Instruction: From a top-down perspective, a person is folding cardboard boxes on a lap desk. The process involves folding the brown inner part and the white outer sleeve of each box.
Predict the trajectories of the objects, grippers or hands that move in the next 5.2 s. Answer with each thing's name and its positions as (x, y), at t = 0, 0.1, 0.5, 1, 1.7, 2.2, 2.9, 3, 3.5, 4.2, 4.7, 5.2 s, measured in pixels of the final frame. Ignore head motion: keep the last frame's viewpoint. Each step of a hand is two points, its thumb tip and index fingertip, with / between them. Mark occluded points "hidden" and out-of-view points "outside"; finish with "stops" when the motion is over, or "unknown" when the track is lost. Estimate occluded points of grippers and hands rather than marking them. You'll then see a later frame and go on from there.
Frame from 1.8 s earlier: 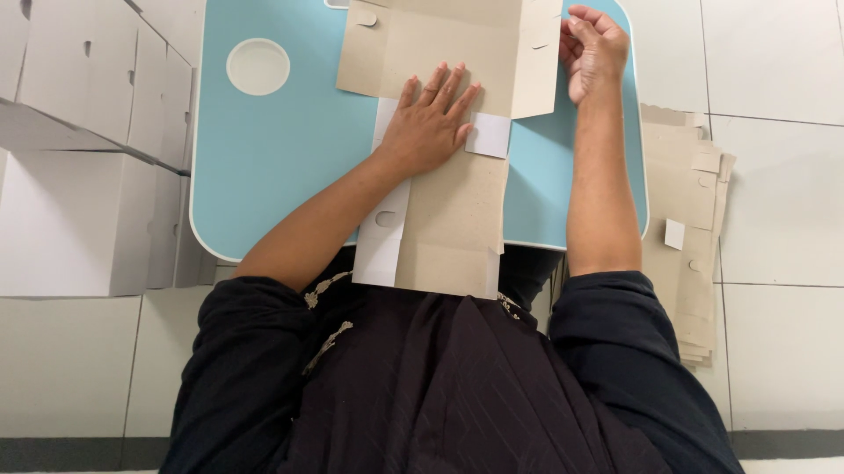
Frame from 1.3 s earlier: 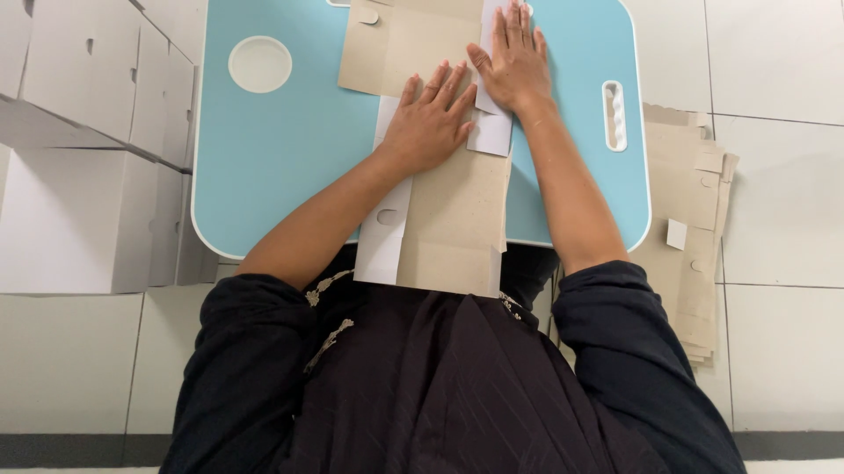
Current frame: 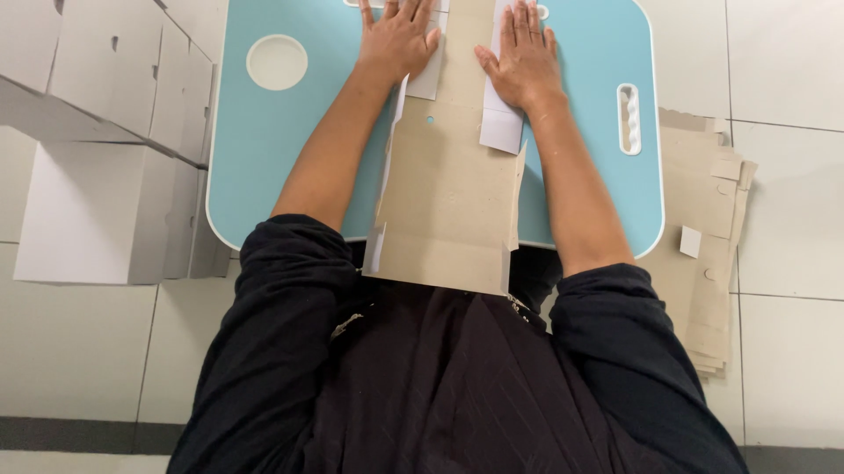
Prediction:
white cardboard box with brown inside: (455, 125) (455, 126) (458, 131) (453, 113) (448, 112) (448, 124) (456, 125) (455, 125) (450, 109) (437, 101) (450, 103) (480, 112)
left hand: (438, 29)/outside (438, 31)/outside (404, 166)/(400, 119) (421, 160)/(412, 109) (408, 257)/(405, 229) (394, 214)/(390, 202) (396, 200)/(398, 182) (454, 229)/(455, 210) (495, 229)/(495, 214) (474, 216)/(479, 190) (493, 231)/(498, 213) (408, 188)/(409, 157)
right hand: (478, 47)/(510, 7) (485, 44)/(509, 8) (519, 205)/(533, 146) (472, 173)/(492, 124) (483, 265)/(487, 235) (497, 236)/(498, 225) (511, 214)/(522, 239) (502, 214)/(515, 240) (525, 207)/(514, 204) (505, 210)/(511, 183) (502, 203)/(495, 189) (558, 198)/(567, 170)

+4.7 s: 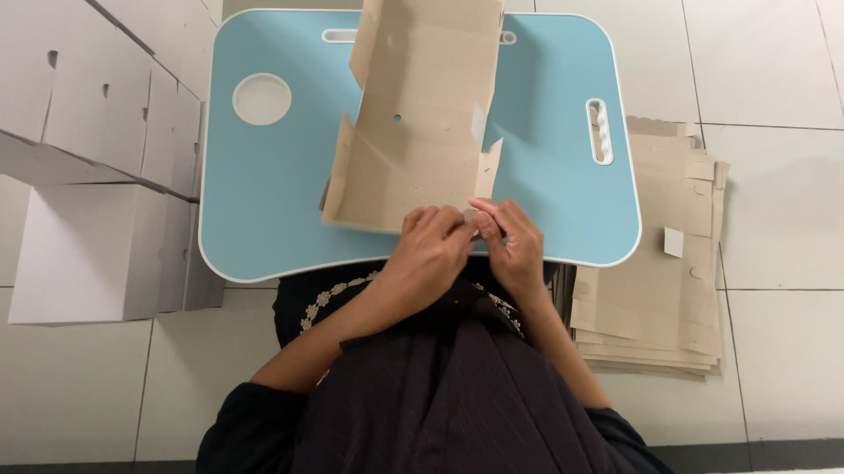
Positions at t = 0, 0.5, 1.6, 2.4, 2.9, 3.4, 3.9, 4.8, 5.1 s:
white cardboard box with brown inside: (419, 121) (449, 128) (425, 120) (428, 118) (447, 126) (455, 126) (461, 118) (456, 120) (448, 118)
left hand: (471, 241)/(474, 223) (384, 205)/(383, 175) (481, 232)/(483, 221) (491, 236)/(514, 190) (399, 202)/(406, 177) (408, 230)/(397, 184) (426, 216)/(411, 168) (430, 206)/(406, 171) (403, 198)/(382, 146)
right hand: (477, 213)/(470, 200) (532, 205)/(538, 178) (498, 214)/(506, 193) (487, 207)/(499, 190) (475, 226)/(482, 211) (430, 241)/(437, 227) (453, 224)/(451, 209) (435, 229)/(431, 218) (425, 225)/(424, 214)

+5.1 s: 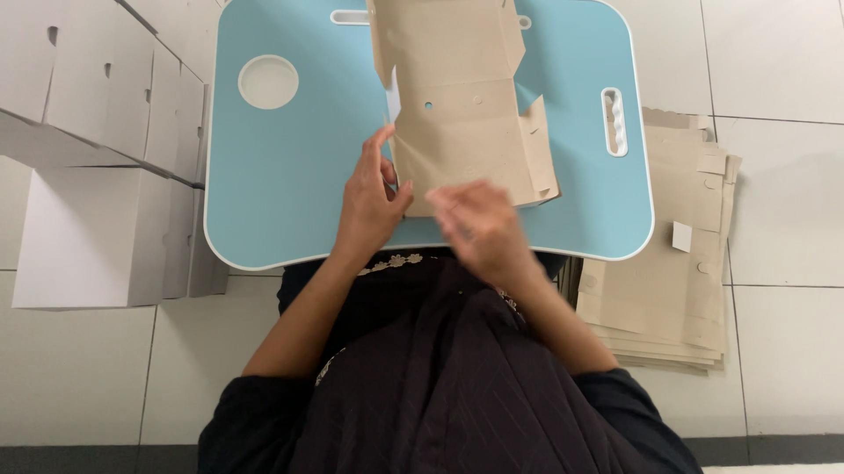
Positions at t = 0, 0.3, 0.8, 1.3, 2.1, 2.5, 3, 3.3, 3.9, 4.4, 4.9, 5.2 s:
white cardboard box with brown inside: (455, 103) (453, 102) (451, 101) (455, 90) (456, 84) (463, 87) (465, 88) (473, 90) (475, 79) (464, 72) (457, 73) (457, 72)
left hand: (407, 184)/(387, 131) (381, 186)/(414, 135) (467, 76)/(453, 71) (480, 60)/(501, 48) (495, 92)/(513, 78) (526, 107)/(526, 98) (368, 59)/(376, 41) (398, 73)/(386, 65) (387, 81)/(386, 62) (387, 73)/(381, 59) (389, 77)/(373, 66) (374, 66)/(379, 54)
right hand: (430, 212)/(429, 201) (562, 83)/(563, 116) (524, 100)/(555, 129) (549, 79)/(561, 109) (545, 80)/(547, 103) (540, 77)/(545, 86) (542, 92)/(529, 84) (547, 65)/(539, 58) (422, 74)/(411, 48) (417, 84)/(402, 74) (405, 94)/(393, 80) (400, 90)/(393, 80)

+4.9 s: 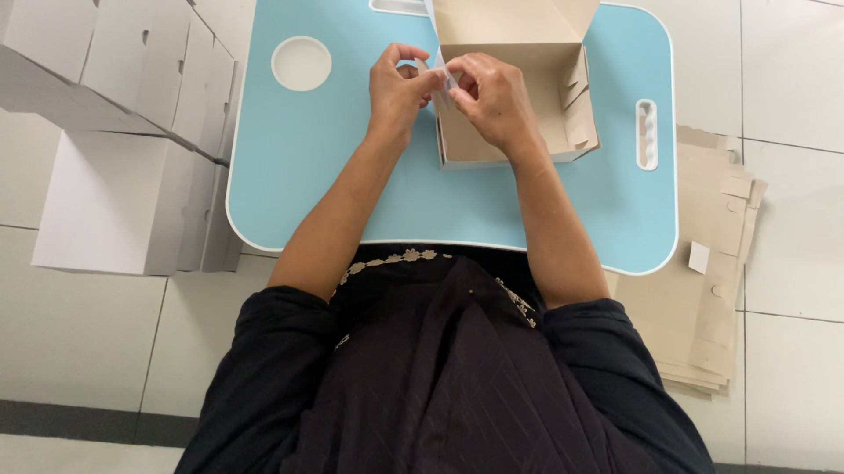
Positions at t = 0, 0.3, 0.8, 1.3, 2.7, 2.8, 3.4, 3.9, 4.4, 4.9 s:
white cardboard box with brown inside: (512, 76) (511, 75) (503, 76) (491, 78) (505, 85) (503, 78) (487, 69) (481, 74) stops
left hand: (441, 75)/(427, 62) (428, 62)/(433, 50) (440, 69)/(424, 33) (437, 73)/(433, 18) (482, 39)/(492, 5) (543, 40)/outside (563, 8)/(580, 26) (566, 38)/(593, 18) (556, 45)/(574, 36) (561, 51)/(577, 36)
right hand: (455, 93)/(446, 77) (452, 89)/(445, 78) (526, 52)/(518, 42) (564, 36)/(572, 15) (552, 68)/outside (539, 67)/(639, 3) (549, 74)/(616, 8) (612, 46)/(594, 59) (604, 50)/(587, 44) (603, 52)/(587, 43)

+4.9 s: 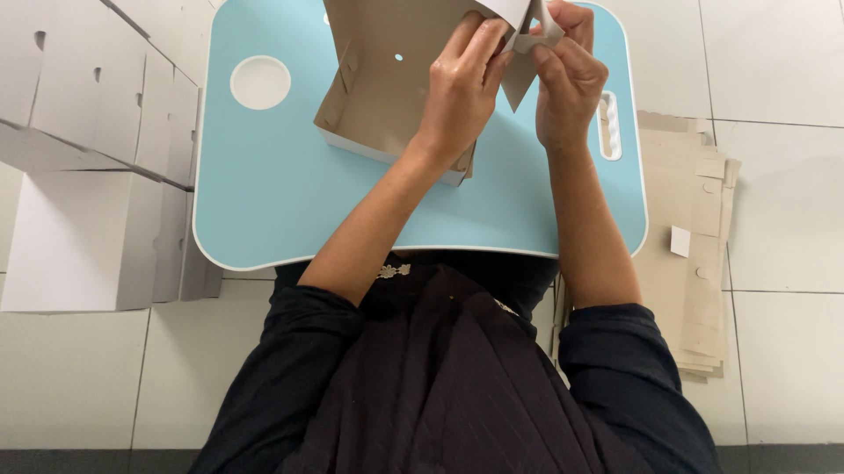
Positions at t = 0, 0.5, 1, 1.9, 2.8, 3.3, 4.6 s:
white cardboard box with brown inside: (425, 74) (419, 70) (438, 64) (484, 64) (481, 59) (466, 61) (486, 69)
left hand: (501, 49)/(512, 34) (498, 43)/(511, 38) (505, 87)/(535, 53) (454, 86)/(409, 14) (403, 56)/(400, 59) (393, 54)/(387, 56) (396, 10)/outside
right hand: (538, 47)/(522, 40) (520, 50)/(527, 49) (510, 57)/(539, 64) (441, 118)/(463, 64) (450, 40)/(440, 41) (420, 51)/(418, 80) (599, 49)/(607, 39)

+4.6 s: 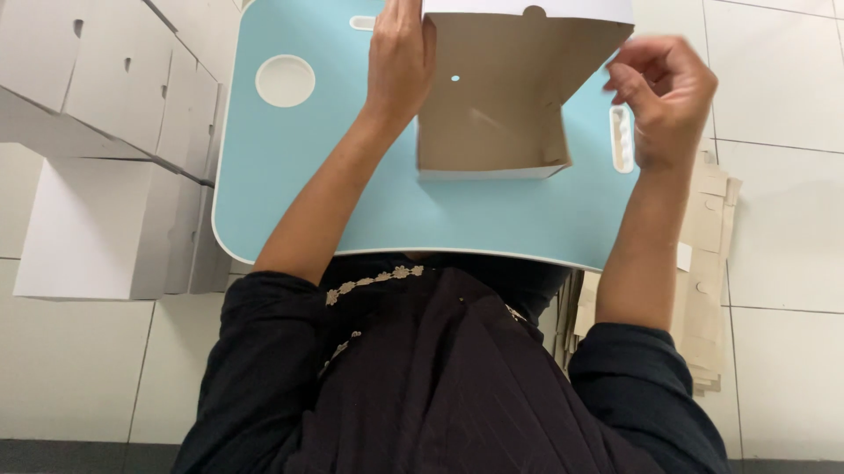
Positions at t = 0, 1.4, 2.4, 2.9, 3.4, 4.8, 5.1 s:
white cardboard box with brown inside: (501, 82) (465, 88) (462, 93) (468, 85) (489, 53) (72, 128) (50, 145)
left hand: (416, 21)/outside (386, 72)/(399, 25) (412, 147)/(423, 100) (432, 46)/(422, 0) (438, 42)/(414, 3) (47, 176)/outside (18, 191)/outside
right hand: (614, 68)/(622, 59) (529, 94)/(533, 42) (532, 188)/(528, 154) (524, 69)/(533, 38) (531, 65)/(552, 24) (443, 87)/(435, 97) (425, 75)/(416, 83)

